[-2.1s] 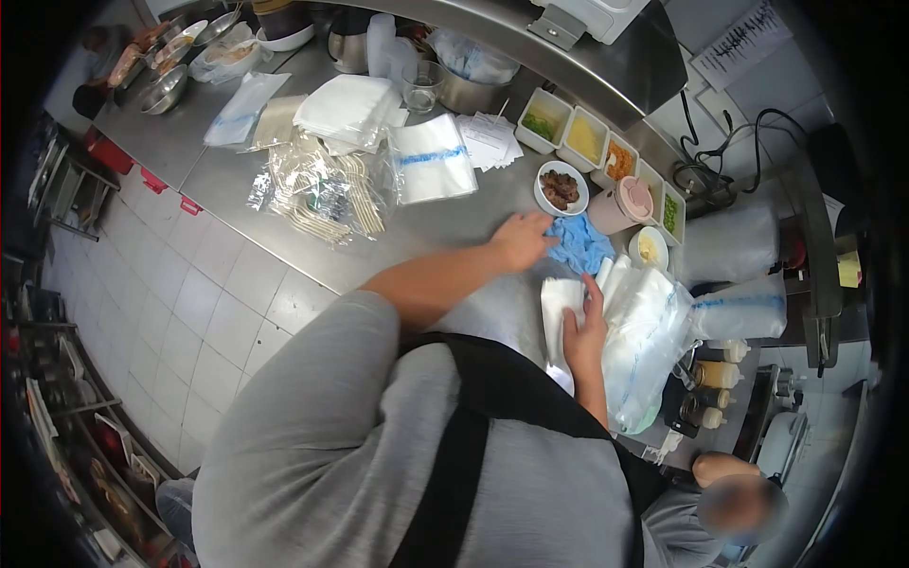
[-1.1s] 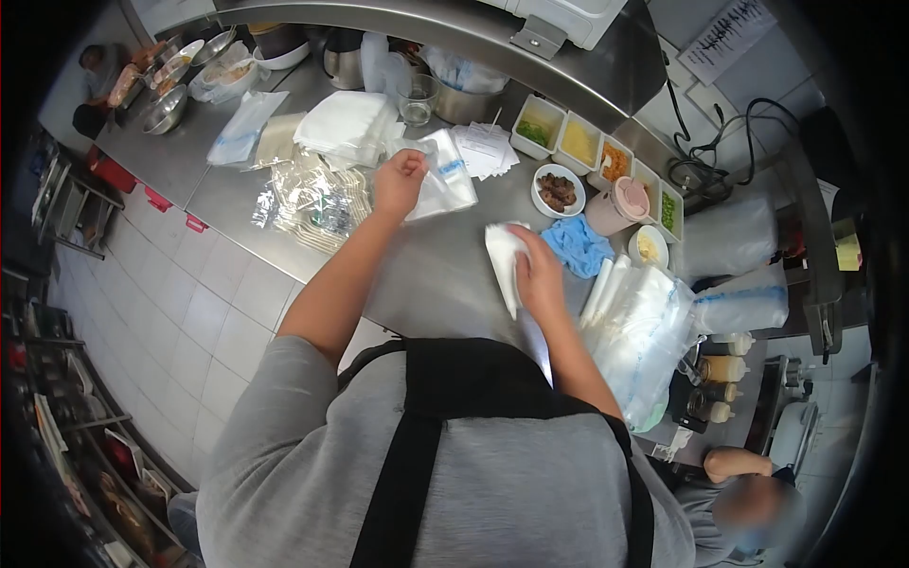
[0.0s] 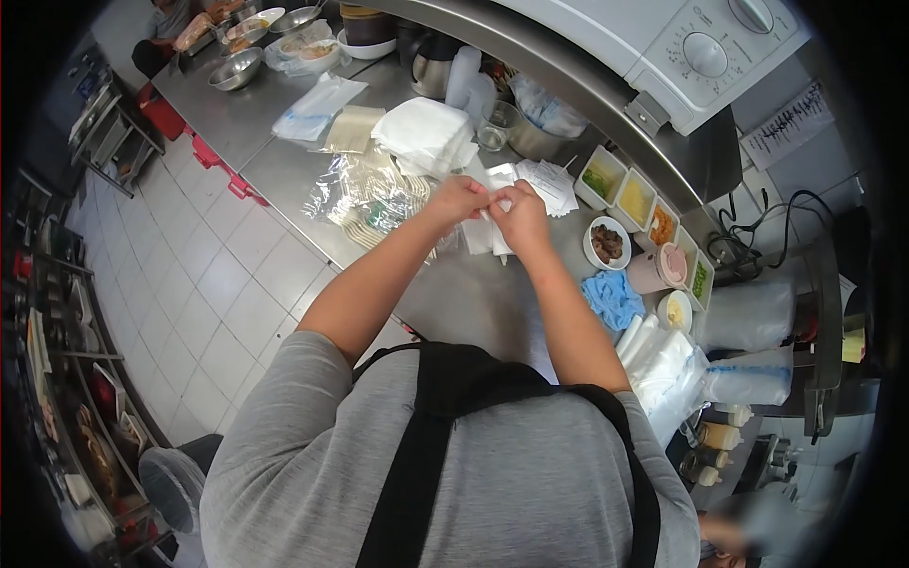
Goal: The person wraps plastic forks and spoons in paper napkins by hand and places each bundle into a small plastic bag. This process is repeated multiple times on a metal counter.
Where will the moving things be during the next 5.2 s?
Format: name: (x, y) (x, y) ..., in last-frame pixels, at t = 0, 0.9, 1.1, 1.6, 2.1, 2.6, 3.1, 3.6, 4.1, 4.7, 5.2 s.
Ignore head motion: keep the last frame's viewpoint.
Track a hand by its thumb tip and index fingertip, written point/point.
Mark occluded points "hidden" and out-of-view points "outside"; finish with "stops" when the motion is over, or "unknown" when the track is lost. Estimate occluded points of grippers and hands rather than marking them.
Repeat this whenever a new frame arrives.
white napkin-wrapped cutlery bundle: (501, 231) (531, 231) (529, 232) (496, 237) (503, 236) (571, 321) (580, 371) (555, 317) (517, 350) (484, 352) (484, 359)
small clear plastic bag with blue print: (479, 216) (495, 204) (501, 210) (456, 202) (495, 151) (562, 287) (573, 346) (581, 310) (530, 349) (499, 338) (507, 359)
small clear plastic bag with blue print: hidden hidden hidden hidden hidden (543, 248) (533, 308) stops
left hand: (491, 198)/(488, 196) (450, 121)/(447, 112) (487, 181)/(489, 174) (428, 207)/(434, 208) (460, 126)/(513, 102) (544, 279)/(584, 269) (567, 331)/(606, 317) (567, 409)/(610, 402) (509, 299)/(509, 266) (493, 263)/(487, 260) (472, 319)/(466, 309)
right hand: (492, 203)/(497, 200) (533, 199)/(540, 203) (533, 194)/(538, 198) (500, 234)/(502, 220) (511, 236)/(509, 219) (579, 301)/(585, 297) (582, 366)/(589, 347) (549, 303)/(562, 279) (520, 363)/(513, 339) (497, 375)/(482, 350) (500, 376)/(485, 347)

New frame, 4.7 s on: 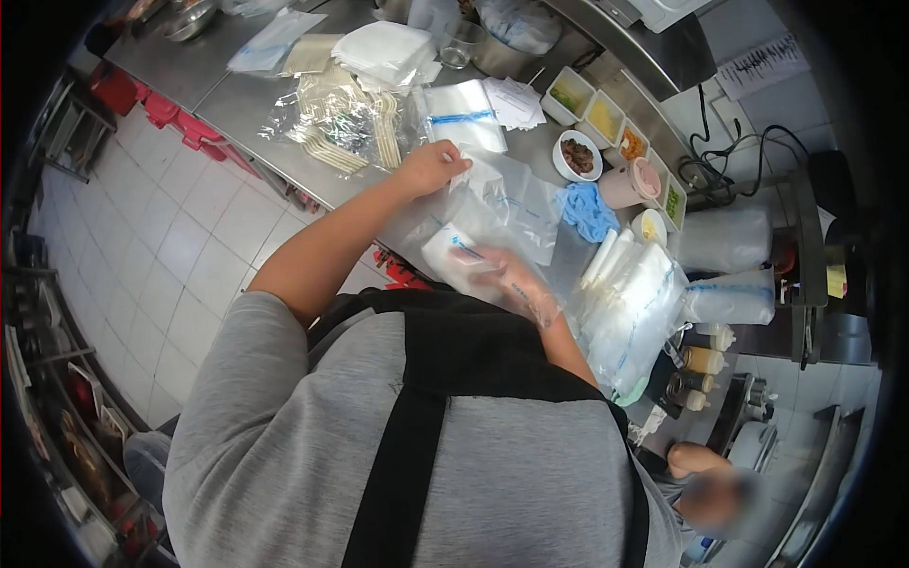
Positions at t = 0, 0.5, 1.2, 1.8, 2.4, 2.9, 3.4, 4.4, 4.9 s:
white napkin-wrapped cutlery bundle: (457, 258) (458, 262) (430, 242) (409, 230) (405, 230) (397, 235) (385, 231) (643, 283) (626, 247)
small clear plastic bag with blue print: (472, 244) (482, 263) (455, 233) (441, 229) (438, 225) (428, 224) (417, 228) (658, 299) (635, 268)
left hand: (461, 169)/(454, 167) (442, 224)/(434, 216) (430, 198)/(434, 186) (417, 168)/(417, 165) (409, 192)/(415, 182) (392, 199)/(400, 188) (387, 201)/(390, 195) (612, 210)/(622, 197) (455, 192)/(463, 176)
right hand: (473, 282)/(455, 256) (477, 279)/(458, 251) (452, 268)/(436, 246) (431, 252)/(415, 238) (426, 246)/(411, 228) (420, 246)/(404, 232) (401, 254)/(389, 216) (684, 290)/(689, 268) (615, 250)/(634, 226)

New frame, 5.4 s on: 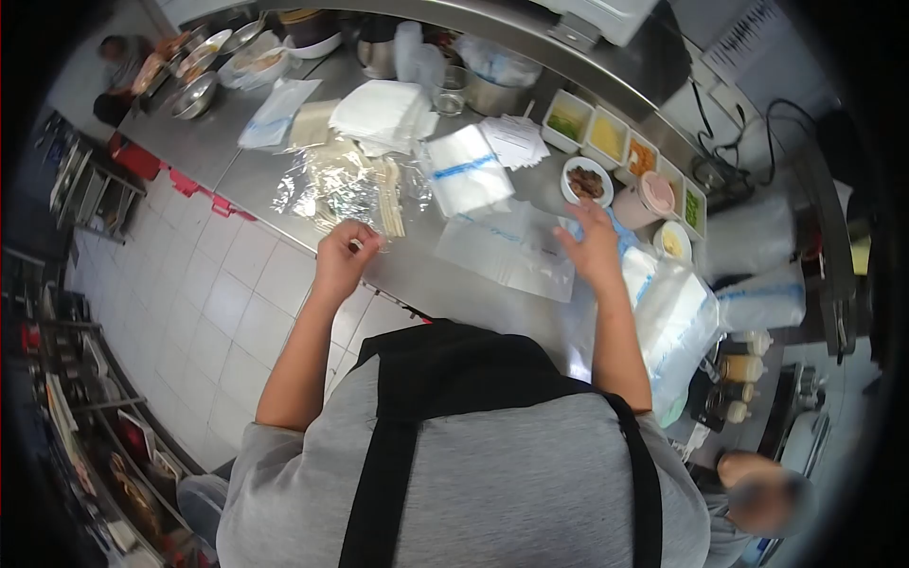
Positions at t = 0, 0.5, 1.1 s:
cream plastic fork: hidden (387, 206) (463, 252)
left hand: (376, 239)/(370, 245) (360, 239)/(363, 225) (356, 220)/(356, 217)
right hand: (560, 234)/(568, 210) (395, 224)/(405, 220) (484, 284)/(486, 271)

